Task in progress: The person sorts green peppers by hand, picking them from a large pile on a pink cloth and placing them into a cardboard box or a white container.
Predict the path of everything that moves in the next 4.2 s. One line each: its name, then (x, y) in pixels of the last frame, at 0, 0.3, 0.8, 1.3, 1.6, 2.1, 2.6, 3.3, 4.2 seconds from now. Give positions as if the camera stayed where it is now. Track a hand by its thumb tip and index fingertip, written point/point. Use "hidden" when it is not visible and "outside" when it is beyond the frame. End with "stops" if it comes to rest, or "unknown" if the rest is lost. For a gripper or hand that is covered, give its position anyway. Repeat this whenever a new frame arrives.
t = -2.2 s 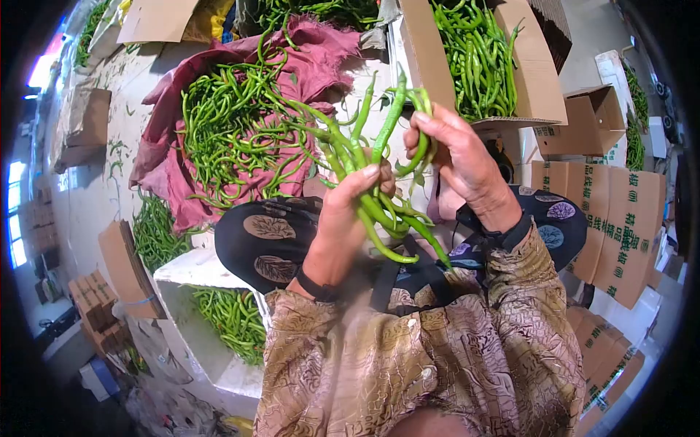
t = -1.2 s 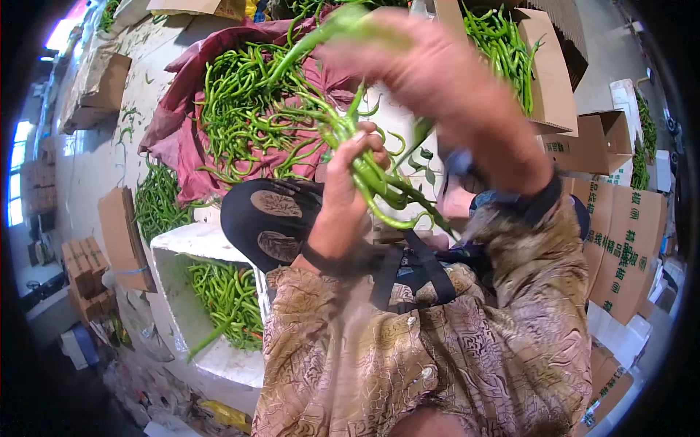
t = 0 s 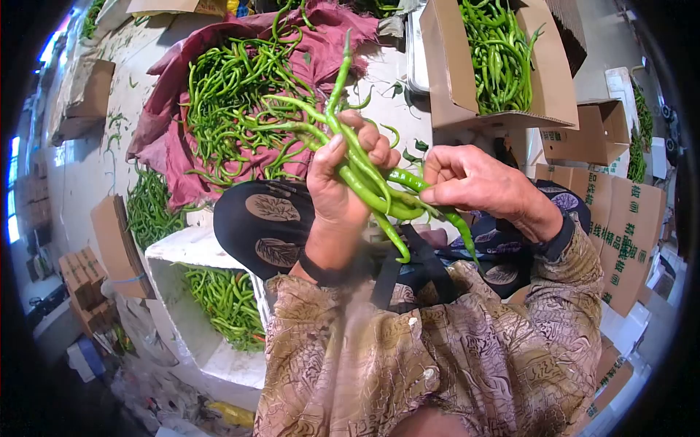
bunch of green peppers: (361, 175) (369, 166) (389, 180) (385, 174) (383, 178) (382, 181) (382, 181) (383, 158) (449, 117)
pair of long green peppers: hidden hidden (403, 113) (439, 108) (461, 106) (500, 87) (570, 34) hidden hidden
left hand: (330, 140)/(349, 114) (366, 141)/(372, 112) (404, 150)/(417, 140) (398, 143)/(410, 132) (394, 140)/(398, 132) (390, 139)/(396, 131) (389, 135)/(392, 127) (370, 115)/(387, 111) (381, 126)/(395, 119)
right hand: (428, 198)/(431, 193) (423, 166)/(425, 168) (404, 124)/(404, 124) (433, 104)/(423, 104) (456, 101)/(446, 101) (496, 69)/(492, 76) (563, 23)/(559, 28) (413, 198)/(414, 162) (442, 135)/(429, 134)

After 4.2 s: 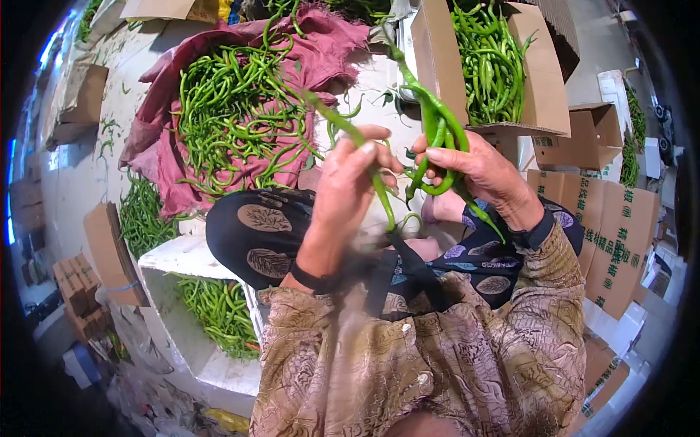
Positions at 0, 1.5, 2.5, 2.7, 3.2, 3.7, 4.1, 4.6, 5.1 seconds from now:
bunch of green peppers: (437, 131) (380, 135) (377, 116) (469, 60) (496, 70) (489, 61) stops
pair of large curved green peppers: hidden (430, 154) (582, 92) (584, 101) (478, 134) (509, 90) (528, 61) stops
small curled green pepper: (385, 146) (385, 146) (385, 146) (385, 146) (385, 146) (385, 146) (385, 146) (385, 146) (368, 138)
slim pale green pepper: (389, 177) (389, 177) (389, 177) (389, 177) (389, 177) (389, 177) (389, 177) (371, 149) (379, 167)
left hand: (368, 143)/(383, 134) (401, 162)/(405, 154) (415, 86)/(426, 77) (506, 40)/(490, 40) (540, 80)/(535, 92) outside/(460, 3) (308, 126)/(307, 122) (330, 129)/(322, 127) (340, 124)/(338, 120)
right hand: (430, 151)/(417, 149) (415, 139)/(398, 127) (618, 81)/(602, 65) (625, 88)/(606, 65) (551, 141)/(539, 103) (591, 49)/(577, 35) (439, 181)/(436, 177) (374, 155)/(379, 153) (369, 139)/(375, 138)

